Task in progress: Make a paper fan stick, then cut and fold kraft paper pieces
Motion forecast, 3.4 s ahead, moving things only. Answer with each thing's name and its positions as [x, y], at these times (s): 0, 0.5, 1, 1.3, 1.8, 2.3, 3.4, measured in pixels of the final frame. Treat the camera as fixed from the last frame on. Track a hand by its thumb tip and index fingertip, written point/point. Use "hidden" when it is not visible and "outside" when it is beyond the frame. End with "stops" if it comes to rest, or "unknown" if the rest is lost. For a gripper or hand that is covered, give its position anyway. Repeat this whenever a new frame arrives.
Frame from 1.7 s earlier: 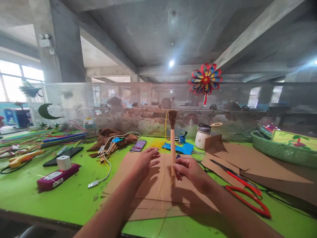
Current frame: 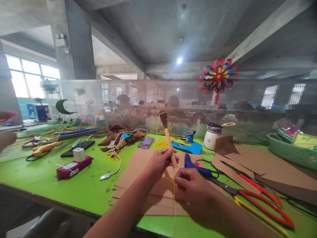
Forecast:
kraft paper stick with brown fringe: [169, 141] [165, 138] [164, 137] [169, 137] [181, 137] [195, 147] [176, 150]
thin yellow string: [173, 184] [171, 187] [171, 190] [170, 185] [169, 177] [193, 129] [179, 119]
left hand: [175, 149]/[177, 153] [172, 147]/[173, 151] [170, 145]/[172, 149] [173, 148]/[176, 151] [180, 152]/[182, 158] [183, 171]/[185, 178] [171, 180]/[174, 179]
right hand: [173, 180]/[179, 186] [176, 202]/[182, 206] [182, 211]/[190, 216] [182, 172]/[186, 180] [194, 151]/[192, 151] [209, 106]/[205, 106] unknown

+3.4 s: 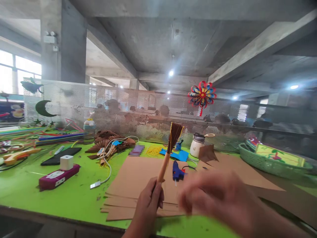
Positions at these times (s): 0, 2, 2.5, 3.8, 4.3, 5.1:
kraft paper stick with brown fringe: [167, 157] [162, 160] [172, 163] [151, 173] [151, 179] [148, 182]
thin yellow string: [171, 131] [157, 135] [169, 137] outside [194, 227] [186, 187]
left hand: [163, 184]/[165, 184] [161, 184]/[166, 180] [167, 196]/[173, 201] [159, 172]/[158, 178] [160, 205]/[166, 178] [164, 186]/[161, 189]
right hand: [193, 219]/[186, 233] [202, 202]/[197, 199] [159, 181]/[158, 180] [163, 205]/[162, 220] [173, 198]/[178, 209] [194, 193]/[196, 198]

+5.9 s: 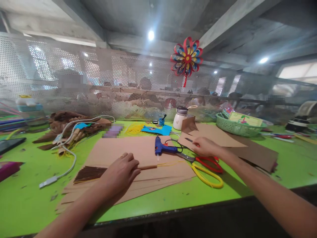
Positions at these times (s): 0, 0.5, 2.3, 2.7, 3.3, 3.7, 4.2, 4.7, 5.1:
kraft paper stick with brown fringe: [119, 171] [118, 170] [118, 169] [120, 170] [123, 171] [126, 166] [133, 158] [126, 169] [123, 172]
thin yellow string: [170, 164] [170, 164] [170, 164] [170, 164] [164, 168] [169, 168] [171, 171] [167, 167] [165, 165]
wide kraft paper piece: hidden hidden [199, 133] [202, 123] [125, 203] [119, 207] [110, 195] [123, 189] [138, 177]
right hand: [193, 146]/[196, 150] [198, 138]/[196, 140] [202, 135]/[203, 132] [209, 124]/[205, 125] [170, 194]/[155, 190] [164, 199]/[146, 194] [141, 192]/[129, 186] [157, 180]/[155, 182] [169, 162]/[165, 161]

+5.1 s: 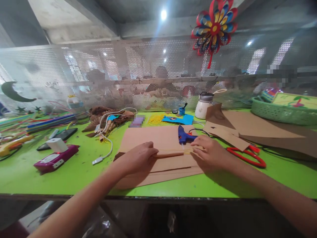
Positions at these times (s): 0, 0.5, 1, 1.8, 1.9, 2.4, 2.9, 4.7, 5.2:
thin yellow string: [189, 152] [184, 152] [187, 152] [192, 154] [193, 154] [193, 153] [194, 154] [203, 153] [203, 153]
wide kraft paper piece: [161, 163] [161, 163] [161, 163] [161, 163] [161, 163] [161, 163] [161, 163] [170, 124] [242, 121]
left hand: [156, 156]/[154, 160] [156, 152]/[156, 158] [156, 152]/[158, 155] [161, 156]/[162, 158] [163, 157]/[163, 159] [162, 157]/[161, 158] [156, 165]/[157, 157] unknown
right hand: [195, 149]/[191, 148] [184, 144]/[190, 148] [191, 150]/[194, 153] [196, 153]/[200, 155] [199, 153]/[202, 155] [201, 153]/[203, 154] [201, 152]/[203, 154] [183, 115]/[180, 117] [244, 115]/[245, 115]

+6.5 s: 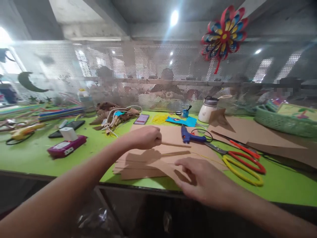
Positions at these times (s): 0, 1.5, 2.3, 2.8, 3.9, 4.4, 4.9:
kraft paper stick with brown fringe: [159, 141] [157, 157] [159, 155] [162, 156] [159, 159] [159, 159] [161, 156]
thin yellow string: [203, 155] [190, 155] [196, 150] [207, 151] [205, 154] stops
narrow kraft paper strip: [171, 168] [176, 162] [176, 162] [176, 162] [171, 164] [171, 157] [172, 154]
left hand: [161, 141]/[157, 147] [157, 156]/[156, 160] [159, 156]/[158, 157] [161, 157]/[160, 159] [161, 159]/[160, 163] [161, 159]/[160, 163] [162, 163]/[171, 159]
right hand: [181, 181]/[176, 167] [191, 150]/[188, 150] [197, 149]/[199, 151] [202, 150]/[204, 151] [180, 170]/[181, 174] [179, 158]/[176, 161] [178, 161]/[176, 165]

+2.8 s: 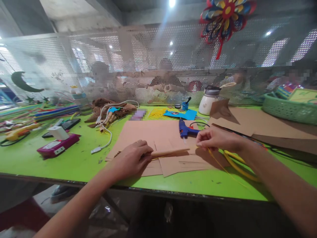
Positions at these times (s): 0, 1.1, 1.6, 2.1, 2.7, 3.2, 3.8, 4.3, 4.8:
thin yellow string: [203, 147] [199, 152] [199, 152] [199, 152] hidden hidden hidden hidden hidden
narrow kraft paper strip: [169, 160] [164, 162] [163, 156] [165, 153] [169, 152] stops
left hand: [153, 155]/[153, 158] [153, 157]/[152, 162] [153, 158]/[153, 161] [153, 163]/[164, 157] [162, 156]/[167, 155] [160, 155]/[166, 155] [161, 155]/[166, 156] [161, 153]/[166, 155] [161, 153]/[166, 153]
right hand: [198, 146]/[201, 148] [173, 169]/[175, 173] [172, 156]/[169, 159] [171, 160]/[169, 164] [179, 151]/[179, 153] [181, 152]/[185, 156] [179, 156]/[185, 160] [187, 146]/[193, 151] [185, 154]/[182, 154]

